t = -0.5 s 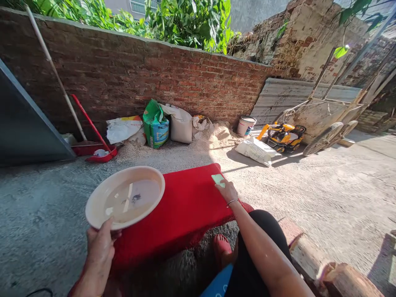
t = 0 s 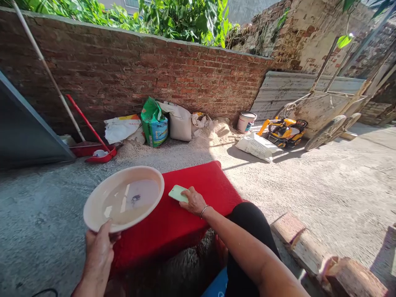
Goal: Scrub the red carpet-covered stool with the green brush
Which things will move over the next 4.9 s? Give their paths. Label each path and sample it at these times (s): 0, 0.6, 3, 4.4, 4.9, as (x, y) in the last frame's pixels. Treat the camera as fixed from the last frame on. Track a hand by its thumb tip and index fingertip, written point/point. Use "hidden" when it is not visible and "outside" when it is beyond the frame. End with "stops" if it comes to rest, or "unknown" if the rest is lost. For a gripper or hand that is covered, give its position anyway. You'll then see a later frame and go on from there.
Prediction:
green scrub brush: (179, 194) (216, 178) (173, 178) (211, 175) (193, 184)
right hand: (180, 203)/(181, 194) (214, 182)/(217, 179) (173, 184)/(176, 178) (210, 179)/(215, 175) (195, 189)/(198, 184)

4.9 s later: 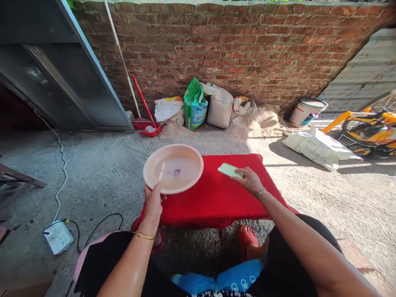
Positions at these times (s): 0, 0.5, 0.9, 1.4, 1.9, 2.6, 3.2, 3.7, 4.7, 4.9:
green scrub brush: (230, 171) (243, 172) (266, 175) (222, 187) (225, 192) (229, 199) (229, 206) (259, 201) (237, 188) (261, 188)
right hand: (232, 176)/(235, 172) (244, 178)/(248, 174) (265, 178)/(270, 180) (224, 195)/(226, 190) unknown

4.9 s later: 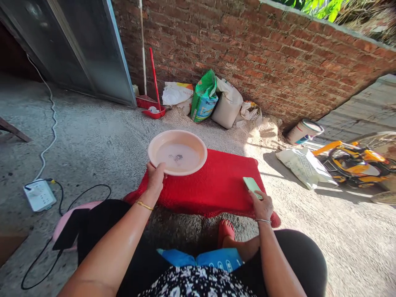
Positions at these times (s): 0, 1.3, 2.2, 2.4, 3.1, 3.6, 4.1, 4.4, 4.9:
green scrub brush: (253, 188) (260, 190) (231, 190) (229, 198) (219, 217) (158, 196) (204, 199) (178, 194) (199, 195)
left hand: (164, 164)/(158, 161) (164, 163)/(157, 161) (162, 167)/(162, 171) (178, 186)/(176, 187) (217, 227)/(214, 211) (164, 201)/(153, 194) (207, 210)/(201, 197) (185, 200)/(175, 190) (203, 205)/(196, 194)
right hand: (249, 189)/(253, 191) (267, 192)/(261, 195) (238, 190)/(233, 192) (234, 199)/(230, 199) (237, 212)/(228, 206) (263, 194)/(266, 195) (259, 194)/(264, 196) stops

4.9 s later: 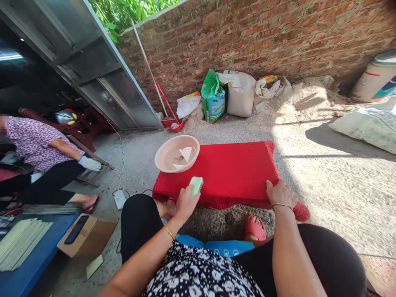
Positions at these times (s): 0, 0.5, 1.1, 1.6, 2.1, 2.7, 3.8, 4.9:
green scrub brush: (196, 186) (236, 207) (209, 187) (194, 178) (244, 209) (225, 187) (234, 190) (206, 169)
left hand: (198, 195)/(194, 186) (233, 217)/(231, 201) (212, 197)/(207, 186) (198, 184)/(192, 177) (241, 220)/(240, 203) (225, 197)/(222, 187) (234, 201)/(232, 191) (211, 175)/(206, 169)

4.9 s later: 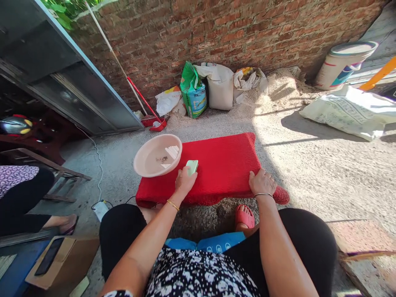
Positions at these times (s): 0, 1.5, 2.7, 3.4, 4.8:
green scrub brush: (191, 168) (201, 214) hidden (191, 226) (200, 223)
left hand: (197, 174)/(191, 168) (200, 227)/(202, 214) unknown

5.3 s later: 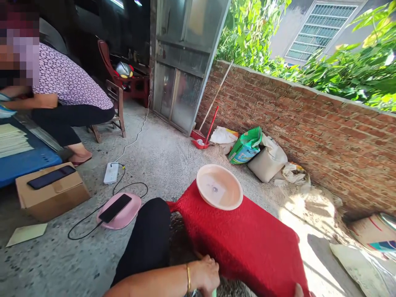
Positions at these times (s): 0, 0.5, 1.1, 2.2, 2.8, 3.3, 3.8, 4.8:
green scrub brush: (214, 291) outside outside (229, 290) (228, 230) (230, 230) (276, 259) (240, 244)
left hand: outside/(211, 288) outside/(212, 292) outside/(211, 296) (216, 250)/(227, 231) (211, 246)/(213, 214) (210, 245)/(214, 215) (211, 247)/(214, 216) (217, 255)/(230, 232)

